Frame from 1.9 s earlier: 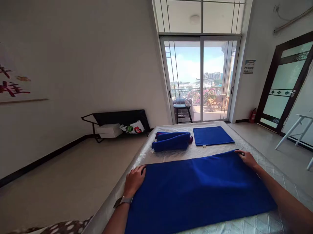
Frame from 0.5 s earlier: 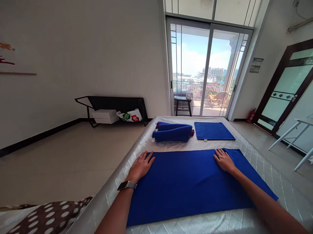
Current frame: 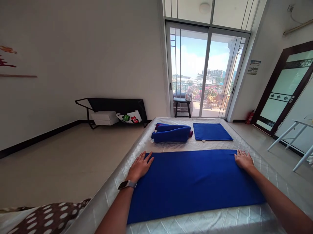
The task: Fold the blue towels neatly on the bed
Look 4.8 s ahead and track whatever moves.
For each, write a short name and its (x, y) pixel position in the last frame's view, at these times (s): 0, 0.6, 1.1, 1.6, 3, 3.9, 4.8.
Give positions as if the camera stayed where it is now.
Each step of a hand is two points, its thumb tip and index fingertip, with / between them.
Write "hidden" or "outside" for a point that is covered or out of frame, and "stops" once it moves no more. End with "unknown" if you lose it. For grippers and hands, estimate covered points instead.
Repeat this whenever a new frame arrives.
right hand: (234, 154)/(236, 148) (178, 163)/(179, 154) (234, 154)/(235, 150) (183, 160)/(185, 152) (177, 163)/(178, 154) (205, 153)/(205, 147) (233, 153)/(234, 147)

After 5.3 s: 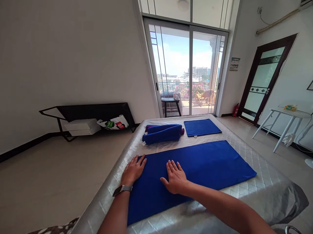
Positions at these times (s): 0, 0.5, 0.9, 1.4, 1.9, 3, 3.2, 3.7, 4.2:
right hand: (163, 179)/(165, 167) (199, 163)/(200, 157) (190, 162)/(192, 151) (197, 159)/(198, 151) (217, 148)/(218, 143) (220, 142)/(220, 138) (205, 145)/(204, 141) (203, 149)/(204, 143) (220, 147)/(219, 142)

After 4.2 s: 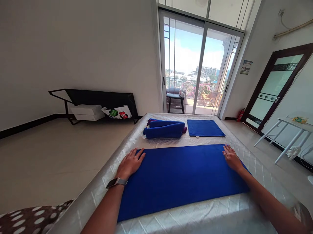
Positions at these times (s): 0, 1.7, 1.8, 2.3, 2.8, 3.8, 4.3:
blue towel with white tag: (185, 177) (185, 177) (185, 177) (190, 175) (186, 175) (198, 171) (186, 175)
left hand: (142, 154)/(142, 148) (149, 150)/(145, 146) (160, 152)/(158, 148) (263, 193)/(250, 186) (257, 188)/(253, 185) (272, 187)/(266, 182) (235, 173)/(233, 169)
right hand: (222, 152)/(221, 146) (239, 171)/(235, 163) (239, 171)/(236, 164) (251, 167)/(244, 164) (230, 146)/(229, 148) (236, 141)/(237, 142) unknown

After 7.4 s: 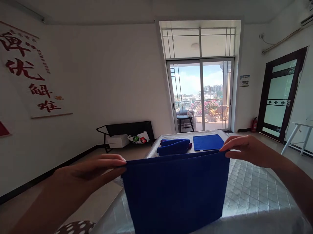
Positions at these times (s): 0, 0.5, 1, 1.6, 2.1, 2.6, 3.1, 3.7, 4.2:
blue towel with white tag: (177, 192) (187, 190) (214, 178) (192, 185) (190, 182) (191, 177) (187, 188) (187, 147) (190, 179)
left hand: (124, 166)/(118, 164) (138, 171)/(137, 173) (179, 170)/(180, 171) (168, 202)/(169, 199) (160, 204)/(163, 202) (161, 186)/(161, 185) (144, 166)/(144, 162) (159, 143)/(156, 142) (162, 204)/(164, 205)
right hand: (226, 156)/(219, 153) (228, 154)/(223, 154) (240, 134)/(235, 135) (181, 163)/(176, 163) (224, 208)/(220, 206) (226, 193)/(223, 194) (233, 161)/(228, 157) (217, 137)/(214, 137) (223, 193)/(219, 197)

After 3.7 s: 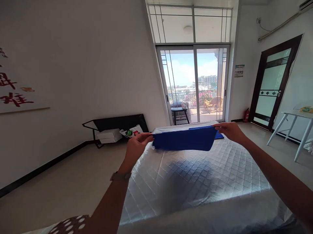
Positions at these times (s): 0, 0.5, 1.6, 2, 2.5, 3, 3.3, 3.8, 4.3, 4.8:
blue towel with white tag: (185, 139) (189, 169) (190, 175) stops
left hand: (154, 136)/(152, 136) (161, 194)/(164, 195) (179, 184)/(183, 183) (203, 176)/(201, 167) (169, 195)/(170, 181) (195, 167)/(192, 160) (204, 159)/(202, 154) (171, 162)/(167, 157) (171, 162)/(167, 157) (195, 158)/(193, 153)
right hand: (215, 127)/(212, 128) (220, 179)/(216, 183) (208, 173)/(207, 167) (206, 173)/(206, 164) (205, 172)/(207, 164) (201, 157)/(202, 152) (203, 159)/(202, 153) (202, 157)/(203, 152) (201, 155)/(202, 150) (201, 155)/(202, 150)

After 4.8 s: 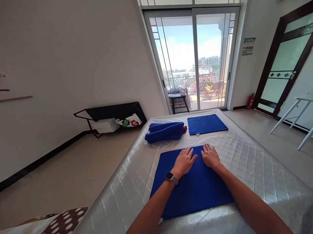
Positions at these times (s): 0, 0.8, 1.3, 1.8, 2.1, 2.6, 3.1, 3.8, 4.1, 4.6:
left hand: (194, 155)/(193, 148) (167, 155)/(165, 151) (161, 153)/(162, 153) (161, 151)/(162, 151) (160, 149)/(161, 147) (164, 152)/(165, 149) (171, 157)/(169, 150) (198, 153)/(197, 147) (171, 154)/(169, 148) (169, 153)/(166, 148)
right hand: (202, 150)/(203, 144) (203, 150)/(204, 144) (210, 143)/(210, 142) (208, 142)/(209, 142) (208, 140)/(208, 138) (202, 146)/(202, 141) (201, 148)/(202, 142) (202, 149)/(202, 142) unknown

